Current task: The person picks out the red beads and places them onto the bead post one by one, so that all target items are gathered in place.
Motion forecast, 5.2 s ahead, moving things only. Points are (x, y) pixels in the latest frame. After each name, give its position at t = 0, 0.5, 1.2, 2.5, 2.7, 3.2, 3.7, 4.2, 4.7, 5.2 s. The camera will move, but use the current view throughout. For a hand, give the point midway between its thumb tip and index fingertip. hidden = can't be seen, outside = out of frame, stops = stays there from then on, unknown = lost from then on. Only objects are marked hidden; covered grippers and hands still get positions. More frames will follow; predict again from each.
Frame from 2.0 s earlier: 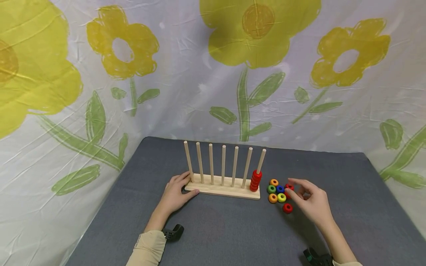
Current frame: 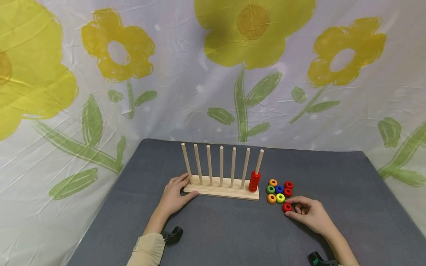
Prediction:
red bead: (287, 208) (287, 207) (287, 203) (287, 193) (286, 191) (280, 185) (278, 180) (275, 176) (272, 174) (272, 170)
right hand: (279, 207) (278, 206) (278, 202) (278, 193) (276, 190) (272, 185) (270, 179) (267, 177) (264, 174) (264, 170)

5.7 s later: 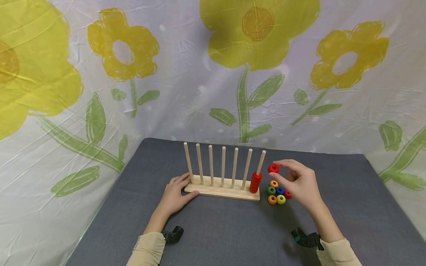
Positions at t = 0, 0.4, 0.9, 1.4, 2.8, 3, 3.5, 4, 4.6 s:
red bead: (273, 168) (273, 163) (273, 158) (273, 156) (269, 147) (268, 147) (265, 149) (264, 152) (258, 171)
right hand: (265, 169) (265, 163) (265, 158) (265, 155) (261, 147) (260, 148) (257, 149) stops

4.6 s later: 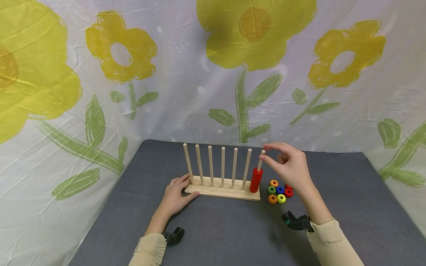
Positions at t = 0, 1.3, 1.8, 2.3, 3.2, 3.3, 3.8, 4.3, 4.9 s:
right hand: (256, 152) (262, 156) (267, 161) (270, 168) (278, 178) (279, 179) (282, 183) (283, 185) (280, 190)

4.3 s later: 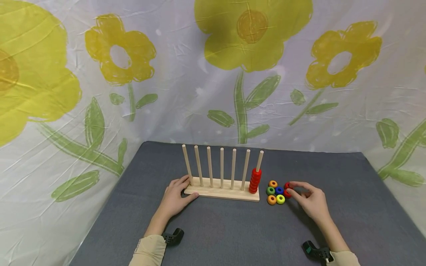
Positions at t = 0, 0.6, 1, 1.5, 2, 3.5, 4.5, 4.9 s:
red bead: (287, 194) (287, 193) (288, 193) (289, 194) (289, 194) (289, 190) (292, 182) (288, 181)

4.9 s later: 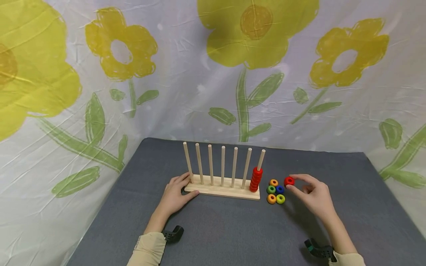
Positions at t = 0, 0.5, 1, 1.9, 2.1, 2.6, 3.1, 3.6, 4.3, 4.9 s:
red bead: (289, 181) (283, 177) (275, 173) (269, 165) (269, 163) (270, 155) (271, 150) (266, 148) (265, 150) (263, 152)
right hand: (281, 181) (275, 177) (268, 173) (262, 166) (262, 164) (263, 155) (265, 150) (258, 150) (257, 151) (256, 153)

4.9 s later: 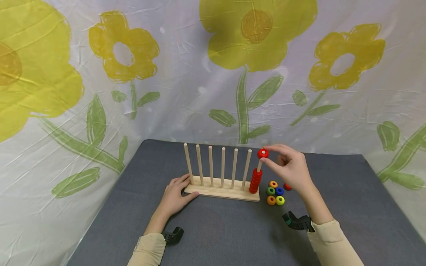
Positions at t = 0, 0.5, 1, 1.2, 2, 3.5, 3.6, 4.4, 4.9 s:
red bead: (263, 154) (259, 168) stops
right hand: (256, 154) (257, 156) (257, 156) (258, 157) (268, 165) (279, 175) (279, 175) (281, 177) (281, 179)

